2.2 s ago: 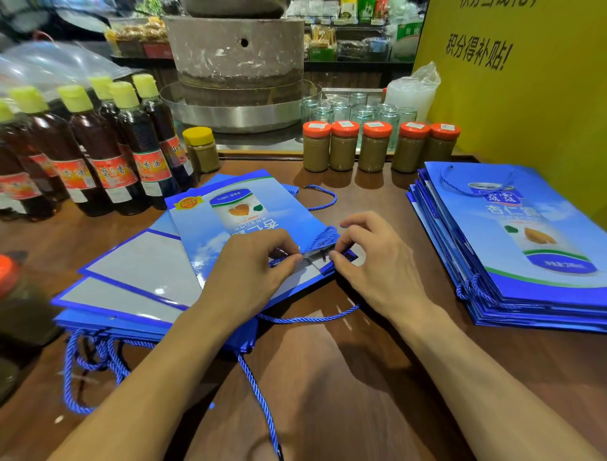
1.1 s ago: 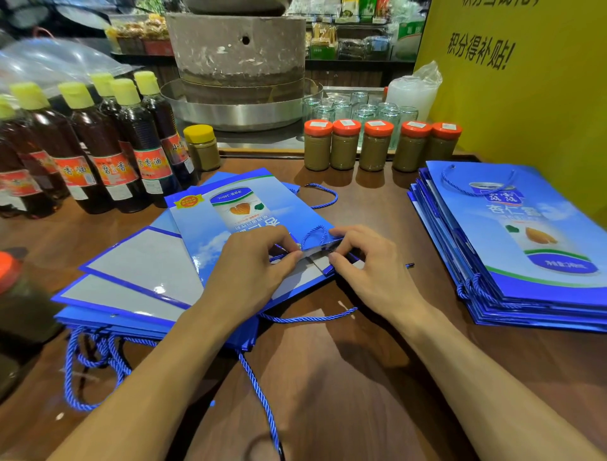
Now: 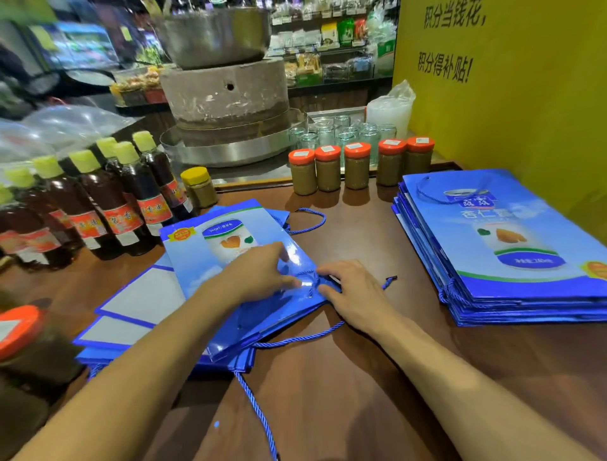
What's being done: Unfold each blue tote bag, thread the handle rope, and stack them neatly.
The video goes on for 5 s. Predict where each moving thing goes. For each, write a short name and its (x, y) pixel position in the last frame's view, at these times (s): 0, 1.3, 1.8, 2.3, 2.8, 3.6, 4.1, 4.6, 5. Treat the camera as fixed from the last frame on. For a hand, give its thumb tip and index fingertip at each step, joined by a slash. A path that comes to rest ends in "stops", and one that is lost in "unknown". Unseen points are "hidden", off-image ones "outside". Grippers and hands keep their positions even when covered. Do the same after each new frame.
blue paper tote bag with rope handles: (239, 261) (251, 265) (246, 255) (242, 256) (221, 214) (320, 286) (329, 285) (333, 291) (335, 289)
left hand: (302, 283)/(284, 263) (245, 226)/(251, 240) (302, 309)/(283, 287) (277, 274)/(265, 283) (146, 220)/(163, 263) (238, 274)/(223, 279) (245, 281)/(234, 277) (253, 281)/(247, 275) (258, 278)/(258, 270)
right hand: (323, 284)/(315, 273) (317, 277)/(310, 262) (358, 260)/(372, 271) (353, 280)/(356, 276) (334, 241)/(324, 233) (306, 289)/(304, 290) (275, 261)/(274, 270) (272, 263)/(273, 272) (276, 258)/(275, 267)

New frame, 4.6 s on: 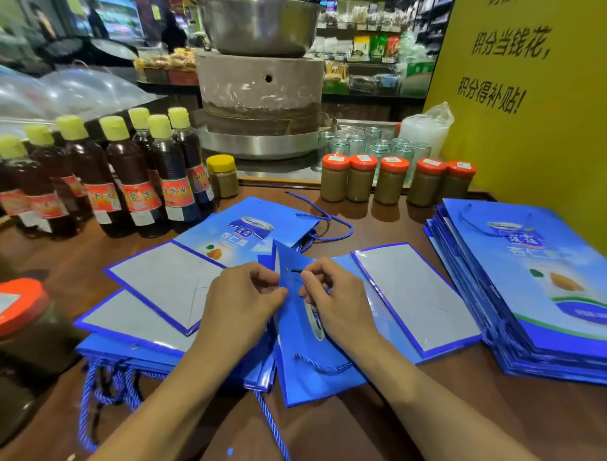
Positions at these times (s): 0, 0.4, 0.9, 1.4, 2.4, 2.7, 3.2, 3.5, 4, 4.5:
blue paper tote bag with rope handles: (372, 314) (376, 312) (384, 318) (385, 316) (378, 315) (377, 315) (363, 327) (367, 321) (366, 326) (361, 340)
left hand: (283, 288)/(279, 281) (290, 287)/(293, 278) (306, 287)/(313, 278) (290, 274)/(300, 263) (297, 268)/(298, 274) (290, 278)/(291, 281) (284, 275)/(278, 276) (279, 278)/(275, 254) (277, 277)/(269, 256) (269, 286)/(271, 287)
right hand: (305, 272)/(306, 282) (311, 267)/(309, 276) (320, 264)/(319, 272) (316, 263)/(316, 276) (313, 268)/(311, 280) (311, 268)/(307, 281) (319, 269)/(315, 265) (349, 272)/(341, 266) (353, 275)/(366, 289) (353, 374)/(390, 358)

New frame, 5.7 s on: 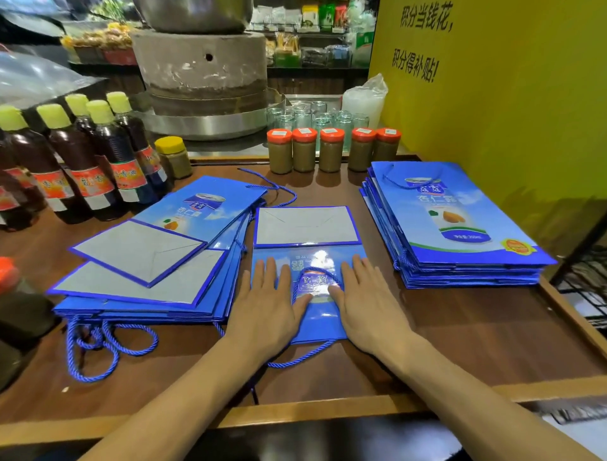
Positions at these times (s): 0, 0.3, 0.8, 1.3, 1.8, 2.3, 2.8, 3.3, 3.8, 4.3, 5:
blue paper tote bag with rope handles: (308, 266) (309, 261) (309, 260) (318, 253) (341, 171) (465, 170) (462, 195) (463, 192) (454, 195) (452, 197) (446, 197)
left hand: (310, 293)/(284, 259) (309, 284)/(280, 271) (278, 308)/(244, 312) (287, 304)/(263, 313) (303, 254)/(287, 231) (416, 213)/(410, 204) (438, 241)/(410, 232) (476, 250)/(427, 213) (444, 282)/(412, 216) (431, 286)/(412, 213) (436, 281)/(412, 215)
right hand: (332, 287)/(345, 258) (331, 286)/(346, 262) (368, 291)/(397, 297) (360, 299)/(365, 290) (385, 229)/(398, 214) (505, 222)/(509, 208) (512, 234)/(520, 222) (512, 235)/(524, 229) (505, 233)/(520, 227) (499, 300)/(507, 225) (499, 286)/(499, 223)

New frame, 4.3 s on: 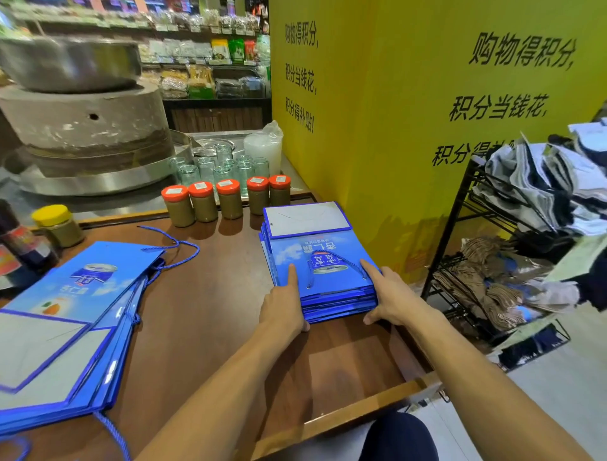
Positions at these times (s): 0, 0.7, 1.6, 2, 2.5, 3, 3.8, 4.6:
blue paper tote bag with rope handles: (316, 247) (312, 247) (311, 252) (304, 247) stops
blue paper tote bag with rope handles: (57, 308) (57, 308) (57, 308) (57, 308) (57, 308) (75, 308) (203, 329) (167, 335)
left hand: (309, 325)/(288, 263) (312, 320)/(289, 264) (315, 281)/(299, 272) (245, 234)/(248, 232) (1, 310)/(2, 314) (6, 326)/outside (54, 329)/(62, 315) (110, 402)/(98, 401)
right hand: (363, 326)/(366, 259) (364, 312)/(362, 257) (339, 266)/(344, 250) (315, 227)/(326, 230) (130, 266)/(149, 271) (102, 305)/(125, 293) (213, 280)/(188, 263) (112, 304)/(126, 301)

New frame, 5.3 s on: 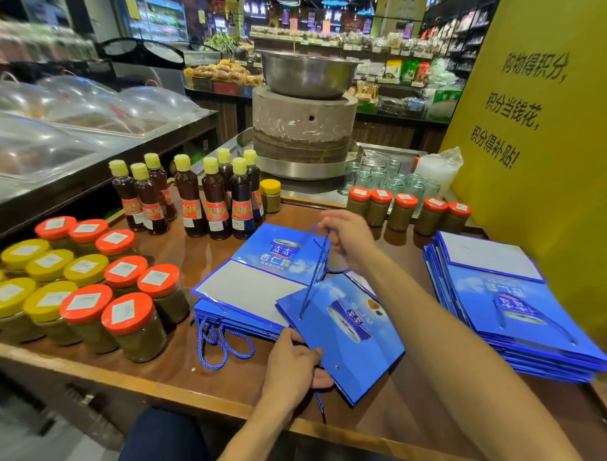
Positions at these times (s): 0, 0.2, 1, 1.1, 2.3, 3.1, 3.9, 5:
blue paper tote bag with rope handles: (346, 321) (355, 317) (364, 287) (366, 286) stops
left hand: (320, 349)/(311, 343) (312, 341)/(304, 335) (310, 289)/(294, 285) (309, 290)/(298, 282) (311, 291)/(303, 283) (305, 298)/(312, 287) (314, 296)/(316, 283) (316, 301)/(318, 282)
right hand: (327, 225)/(320, 218) (370, 199)/(359, 189) (328, 302)/(334, 270) (329, 305)/(337, 272) (343, 294)/(344, 298) (326, 295)/(325, 295) (327, 296)/(332, 297) (328, 295)/(333, 297)

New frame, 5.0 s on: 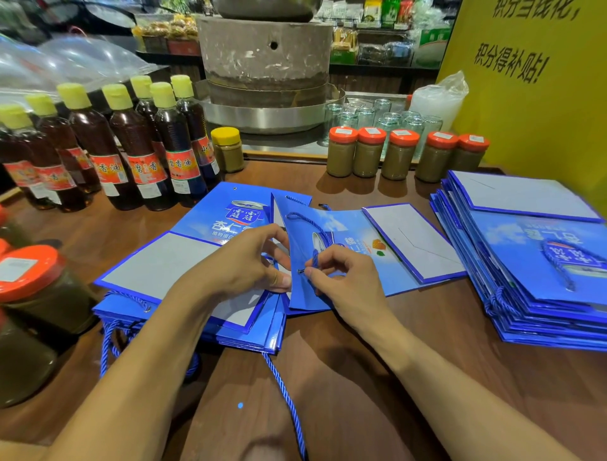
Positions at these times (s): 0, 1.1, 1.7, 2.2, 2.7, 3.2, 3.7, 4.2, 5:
blue paper tote bag with rope handles: (368, 251) (369, 248) (370, 249) (372, 248) (372, 248) (371, 247) (369, 248) (361, 265) (355, 269)
left hand: (290, 278)/(291, 250) (288, 283)/(290, 252) (284, 277)/(288, 253) (291, 269)/(306, 245) (293, 271)/(313, 250) (283, 267)/(313, 245) (302, 257)/(286, 267) (281, 250)/(266, 259) (321, 269)/(295, 250)
right hand: (307, 268)/(314, 270) (305, 274)/(311, 274) (305, 272)/(311, 273) (313, 250)/(317, 268) (311, 260)/(319, 273) (310, 261)/(317, 265) (334, 242)/(335, 249) (339, 236)/(340, 250) (364, 235)/(370, 240)

